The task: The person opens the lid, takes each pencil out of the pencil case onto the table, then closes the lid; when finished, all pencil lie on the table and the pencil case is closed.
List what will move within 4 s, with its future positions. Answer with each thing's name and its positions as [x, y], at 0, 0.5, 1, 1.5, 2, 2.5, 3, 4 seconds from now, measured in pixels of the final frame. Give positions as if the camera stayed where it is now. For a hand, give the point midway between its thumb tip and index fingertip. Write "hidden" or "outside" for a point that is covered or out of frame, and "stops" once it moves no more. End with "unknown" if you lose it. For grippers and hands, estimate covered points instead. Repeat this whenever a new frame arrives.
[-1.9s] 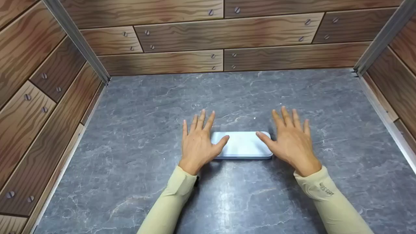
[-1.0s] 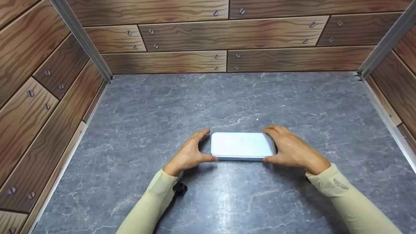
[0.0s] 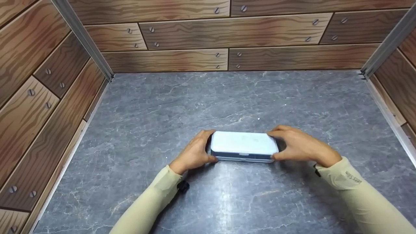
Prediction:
light blue pencil case lid: [244, 143] [244, 127] [245, 121] stops
yellow pencil: hidden [244, 144] [244, 144] [244, 144] [244, 144] [244, 144] [243, 143] [280, 123]
right hand: [273, 147] [279, 126] [278, 116] [279, 113] [261, 147] [260, 148] [262, 146] [291, 139]

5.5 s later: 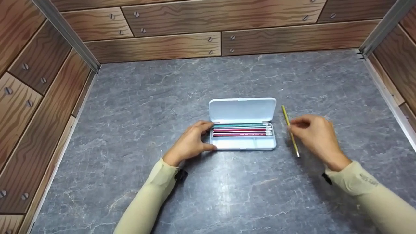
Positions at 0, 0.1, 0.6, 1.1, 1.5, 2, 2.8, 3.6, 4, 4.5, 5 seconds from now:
red striped pencil: hidden [240, 131] [240, 131] [240, 131] [240, 131] [240, 130] [286, 107] [291, 128] [292, 128] [291, 127] [278, 111]
right hand: [291, 128] [286, 124] [261, 132] [260, 133] [263, 133] [264, 134] [296, 129] [301, 144] [301, 145] [300, 145] [285, 126]

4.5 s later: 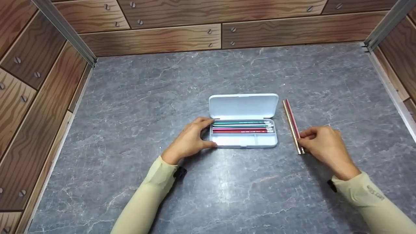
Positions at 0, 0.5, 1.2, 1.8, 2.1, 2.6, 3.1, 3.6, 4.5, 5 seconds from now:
red striped pencil: [295, 127] [284, 108] stops
teal pencil: hidden [241, 126] [241, 126] [240, 127] [240, 125] [263, 113] [300, 107] [300, 124] [295, 125] [286, 108]
right hand: [302, 141] [286, 122] [263, 129] [263, 132] [266, 133] [285, 126] [312, 127] [310, 138] [305, 133] [270, 122]

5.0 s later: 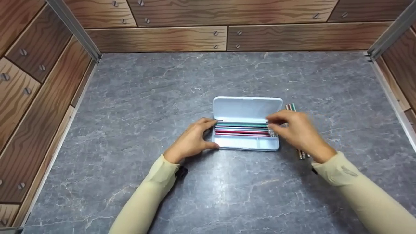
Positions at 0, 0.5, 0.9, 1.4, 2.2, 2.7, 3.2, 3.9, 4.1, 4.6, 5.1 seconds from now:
teal pencil: [244, 125] [244, 125] [244, 125] [243, 126] [250, 121] [283, 109] [308, 123] [305, 126] [304, 126] [304, 115] [304, 115]
right hand: [273, 126] [260, 133] [259, 135] [260, 135] [272, 130] [298, 124] [317, 134] [312, 140] [310, 139] [306, 128] [268, 132]

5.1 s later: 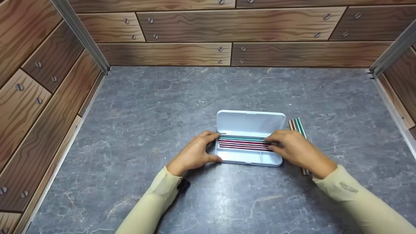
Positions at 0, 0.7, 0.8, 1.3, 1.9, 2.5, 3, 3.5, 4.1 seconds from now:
red striped pencil: [246, 143] [246, 143] [247, 144] [247, 143] [288, 122] [315, 142] [314, 144] [314, 143] [312, 129]
right hand: [271, 147] [270, 149] [269, 149] [268, 150] [302, 142] [321, 156] [318, 159] [318, 157] [298, 138]

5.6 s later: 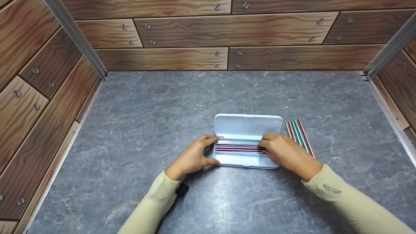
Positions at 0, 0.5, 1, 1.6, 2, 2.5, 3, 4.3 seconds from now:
dark green pencil: [244, 146] [245, 147] [259, 135] [298, 124] [318, 136] [312, 144] stops
right hand: [265, 151] [266, 152] [282, 147] [311, 143] [324, 151] [319, 158] [319, 160] [266, 148]

